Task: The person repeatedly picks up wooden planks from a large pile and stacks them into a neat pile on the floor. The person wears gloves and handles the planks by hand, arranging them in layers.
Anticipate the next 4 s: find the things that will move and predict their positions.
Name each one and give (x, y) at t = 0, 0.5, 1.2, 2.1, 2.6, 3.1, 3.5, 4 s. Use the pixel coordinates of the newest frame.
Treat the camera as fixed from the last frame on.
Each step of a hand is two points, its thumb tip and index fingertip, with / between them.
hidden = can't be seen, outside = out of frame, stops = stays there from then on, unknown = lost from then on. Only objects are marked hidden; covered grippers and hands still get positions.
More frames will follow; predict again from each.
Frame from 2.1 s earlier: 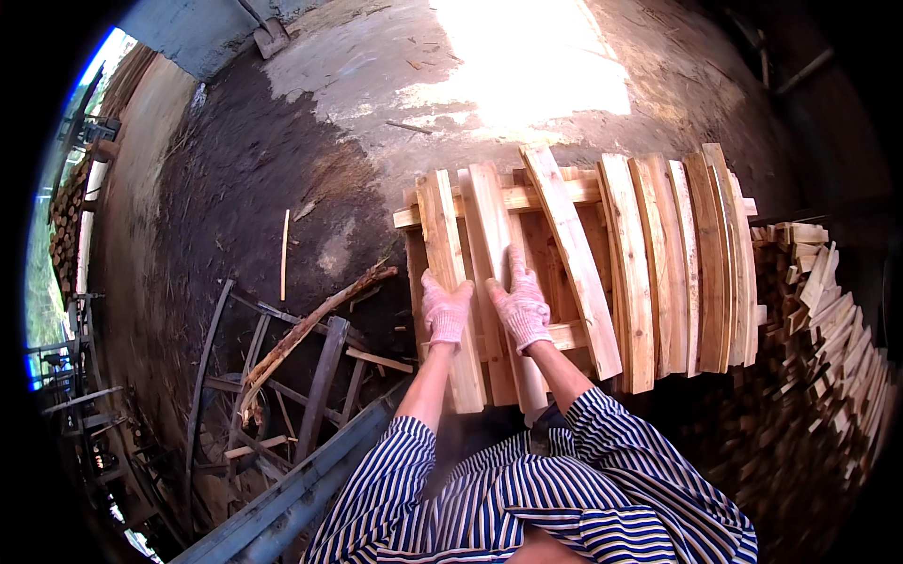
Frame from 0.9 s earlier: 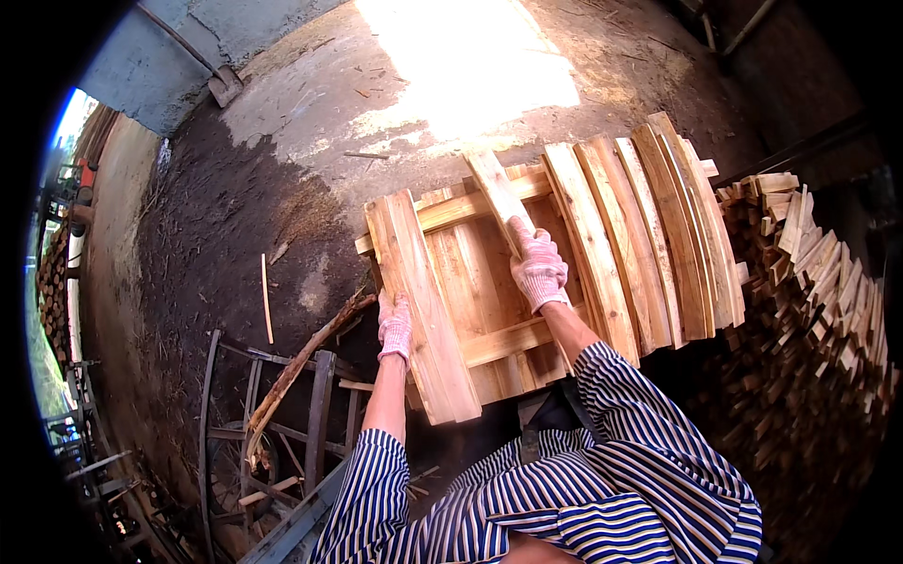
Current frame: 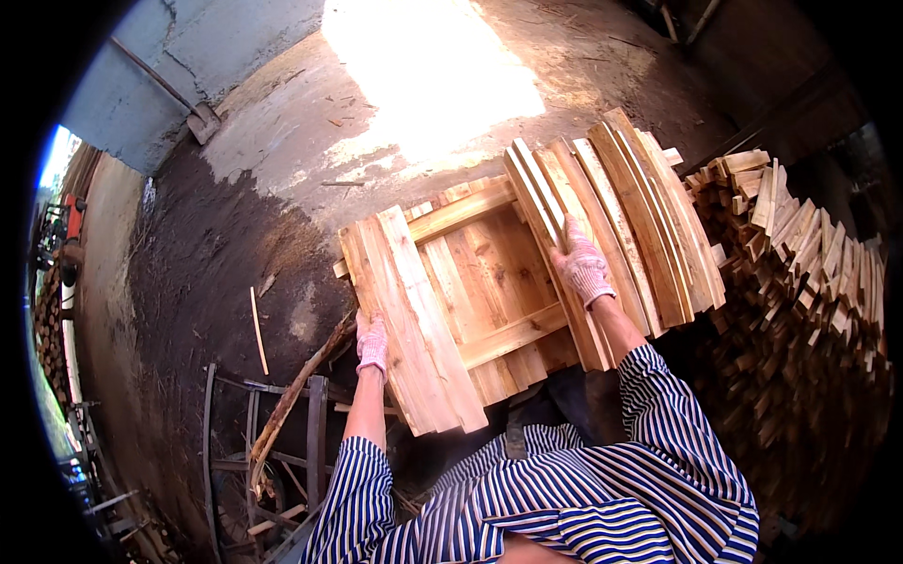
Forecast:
tan wooden plank: (562, 254) (454, 305) stops
knotty wooden plank: (571, 251) (475, 297) stops
knotty tan wooden plank: hidden (585, 252) (590, 253) (493, 289) stops
reddish wooden plank: hidden hidden (619, 238) (619, 238) (598, 243) (509, 281) stops
whitish wooden plank: (622, 234) (622, 234) (622, 234) (622, 234) (622, 234) (639, 238) (593, 245) (523, 271)
orange-brown wooden plank: hidden hidden hidden hidden hidden (678, 214) (678, 214) (657, 226)
right hand: (556, 251)/(574, 216) (489, 277)/(505, 245) (572, 248)/(584, 225) (575, 255)/(577, 225) (581, 253)/(581, 220) (620, 246)/(636, 220) (594, 242)/(597, 220) (598, 237)/(616, 211)

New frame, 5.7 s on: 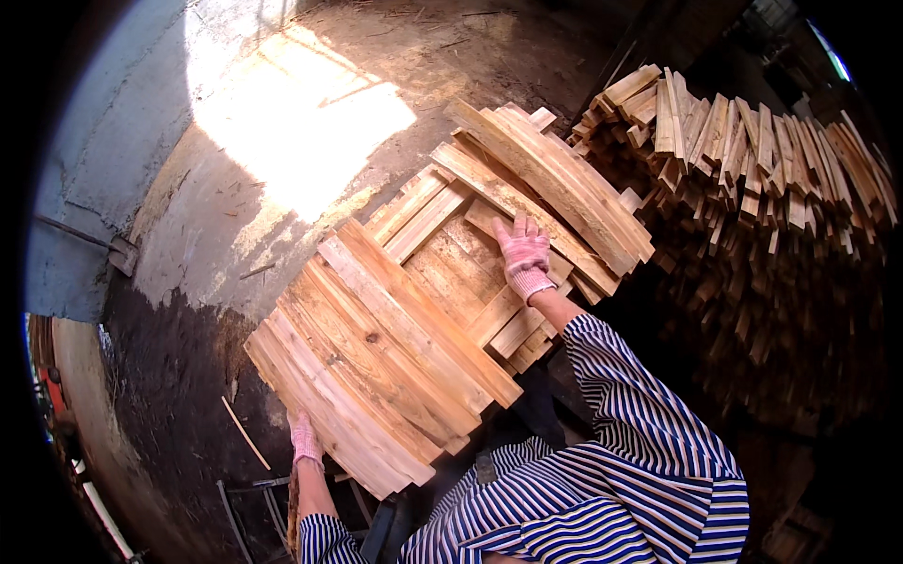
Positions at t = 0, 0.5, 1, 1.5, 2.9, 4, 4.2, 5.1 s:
light wooden plank: (525, 219) (514, 213) (457, 254) (432, 287) (428, 307) stops
brown wooden plank: hidden hidden (518, 212) (518, 212) (518, 212) (462, 268) (451, 285) (450, 295)
left hand: (297, 406)/(302, 407) (297, 412)/(300, 414) (301, 419)/(298, 418) (295, 403)/(292, 402) (307, 455)/(334, 451) (418, 330)/(362, 281) (419, 331)/(359, 285) (415, 334)/(353, 290)
right hand: (511, 244)/(500, 217) (501, 212)/(491, 182) (423, 237)/(415, 205) (424, 279)/(442, 273) (485, 286)/(499, 283) (478, 269)/(473, 247) (459, 297)/(458, 274) (455, 271)/(454, 236)

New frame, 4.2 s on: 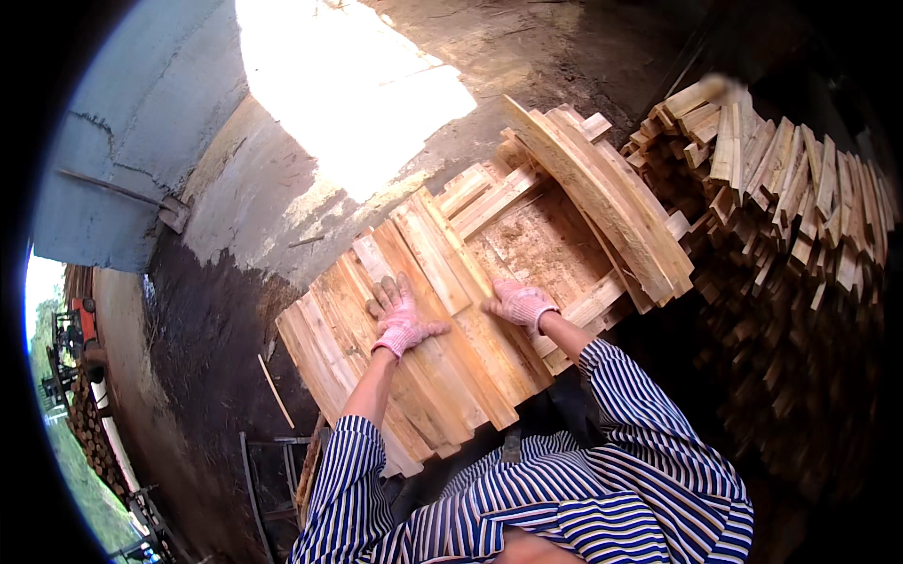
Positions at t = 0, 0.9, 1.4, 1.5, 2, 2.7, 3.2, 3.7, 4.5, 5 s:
long tan wooden plank: (600, 197) (600, 197) (597, 204) (583, 219) (496, 282) (496, 282) (496, 282) (496, 282) (496, 282) hidden
light tan wooden plank: hidden hidden hidden (596, 212) (593, 211) (506, 273) (506, 273) (506, 273) (506, 273) hidden
tan wooden plank: hidden hidden hidden (621, 198) (621, 198) (616, 194) (522, 261) (522, 261) (522, 261) hidden
narrow tan wooden plank: hidden hidden hidden hidden (636, 188) (636, 188) (636, 188) (552, 241) (534, 247) hidden
pair of narrow wooden slats: hidden hidden hidden hidden hidden hidden (736, 137) (736, 137) (752, 153) (545, 268)
right hand: (492, 302)/(497, 278) (492, 277)/(496, 241) (598, 202)/(608, 180) (580, 207)/(590, 184) (583, 220)/(592, 189) (618, 219)/(614, 183) (562, 223)/(571, 191) (522, 249)/(529, 225) (763, 203)/(753, 201) (672, 384)/(638, 323)

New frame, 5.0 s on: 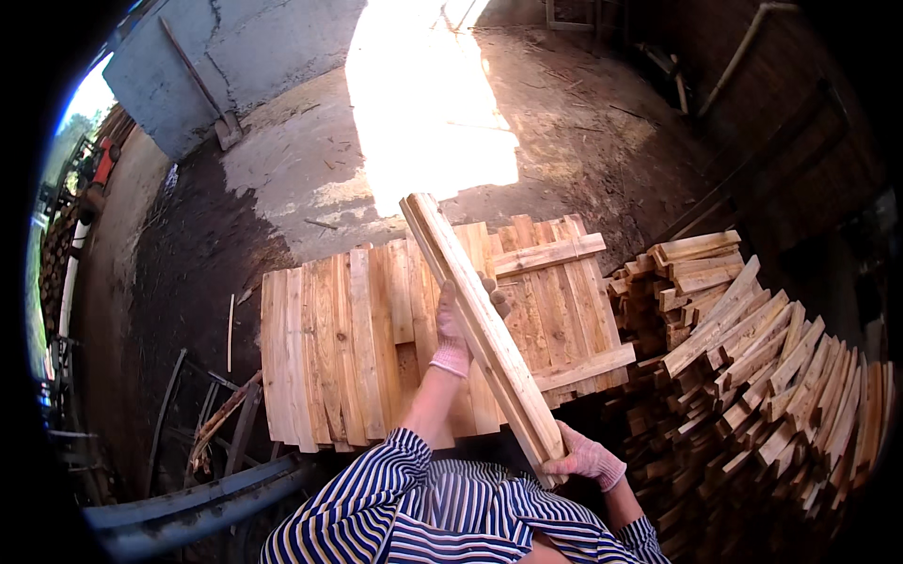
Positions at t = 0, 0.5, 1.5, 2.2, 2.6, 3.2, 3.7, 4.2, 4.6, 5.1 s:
pair of narrow wooden slats: (483, 338) (351, 291) (353, 272) stops
bunch of three wooden planks: hidden hidden (733, 319) (736, 299) (754, 316) (690, 348) (631, 240) (533, 285) (452, 341) (520, 317)
left hand: (445, 282)/(480, 275) (380, 319)/(366, 323) (482, 336)/(500, 340) (696, 335)/(685, 333) (713, 310)/(701, 301) (671, 345)/(659, 336) (626, 288)/(629, 253) (507, 252)/(524, 257) (415, 303)/(442, 308) (478, 349)/(460, 301)
right hand: (541, 473)/(542, 417) (404, 315)/(389, 279) (672, 358)/(699, 364) (732, 304)/(736, 316) (744, 328)/(744, 330) (651, 382)/(647, 373) (588, 316)/(613, 279) (560, 317)/(578, 286) (470, 339)/(490, 312) (518, 321)/(541, 299)

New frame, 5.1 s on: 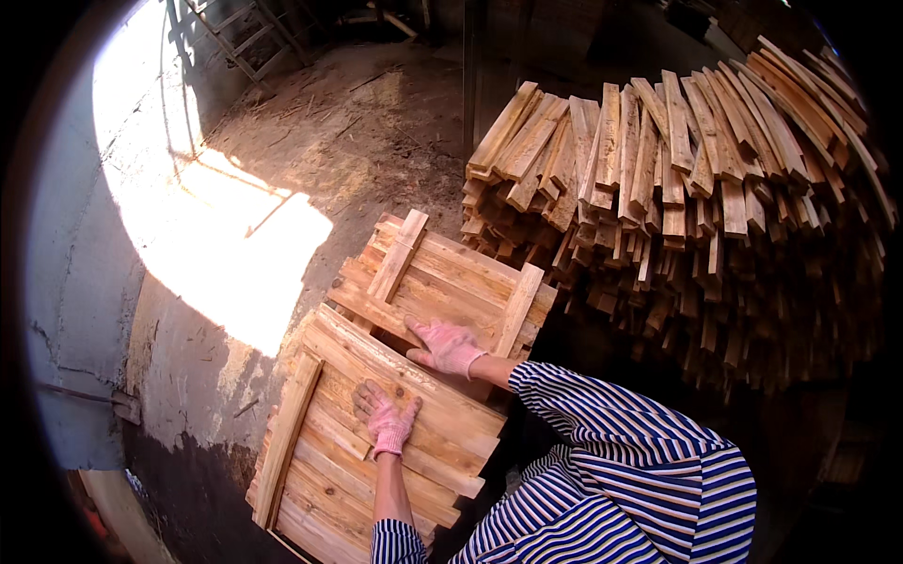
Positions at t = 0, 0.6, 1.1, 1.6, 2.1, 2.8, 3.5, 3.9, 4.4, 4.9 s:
bunch of wide wooden planks: (533, 141) (533, 141) (553, 128) (548, 181) (490, 232) (308, 372) (411, 389) (418, 365) (423, 373) (461, 265)
left hand: (416, 399)/(364, 382) (460, 208)/(463, 211) (533, 135)/(530, 149) (516, 221)/(522, 230) (502, 332)/(466, 304) (327, 392)/(330, 375) (367, 379)/(374, 369) (368, 351)/(391, 347) (359, 357)/(393, 345) (394, 302)/(385, 296)
right hand: (413, 355)/(412, 318) (534, 187)/(559, 177) (550, 173)/(553, 167) (542, 211)/(532, 216) (516, 280)/(487, 269) (383, 409)/(386, 330) (414, 358)/(417, 313) (414, 365)/(419, 314) (430, 324)/(432, 286) (452, 277)/(449, 252)

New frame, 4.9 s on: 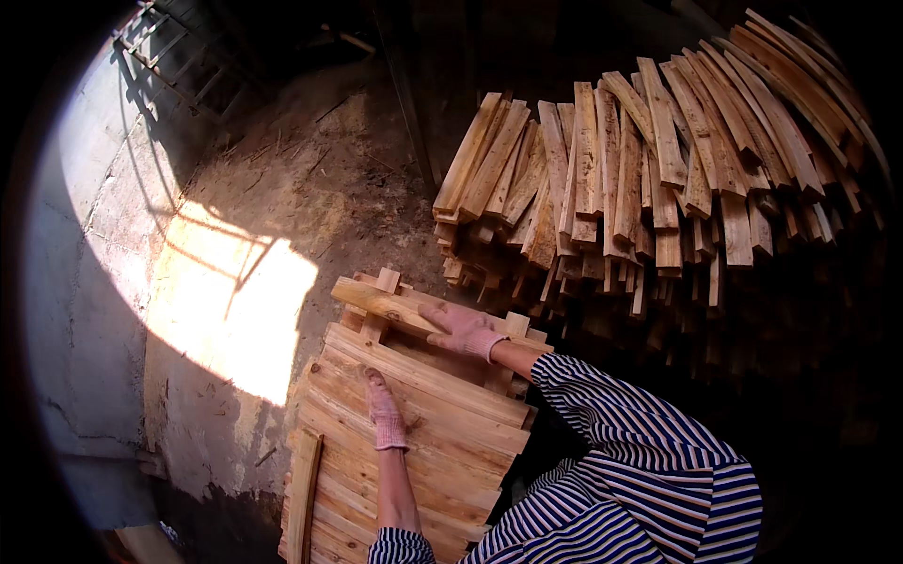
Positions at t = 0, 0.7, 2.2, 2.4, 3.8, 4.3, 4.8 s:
bunch of wide wooden planks: (437, 324) (434, 366) (434, 366) (434, 366) hidden hidden hidden
bunch of tan wooden planks: (477, 158) (481, 164) (308, 449) (303, 427) (442, 326) stops
bunch of pale wooden slats: hidden hidden hidden hidden (584, 163) (596, 163) (597, 189)
left hand: (376, 375)/(367, 365) (448, 204)/(442, 218) (385, 481)/(370, 455) (334, 468)/(344, 438) (495, 253)/(475, 247) (593, 190)/(562, 198) (572, 212)/(558, 221)
right hand: (429, 342)/(422, 312) (464, 177)/(509, 175) (405, 482)/(389, 426) (401, 491)/(380, 430) (473, 312)/(483, 279) (581, 230)/(611, 237) (567, 242)/(581, 256)

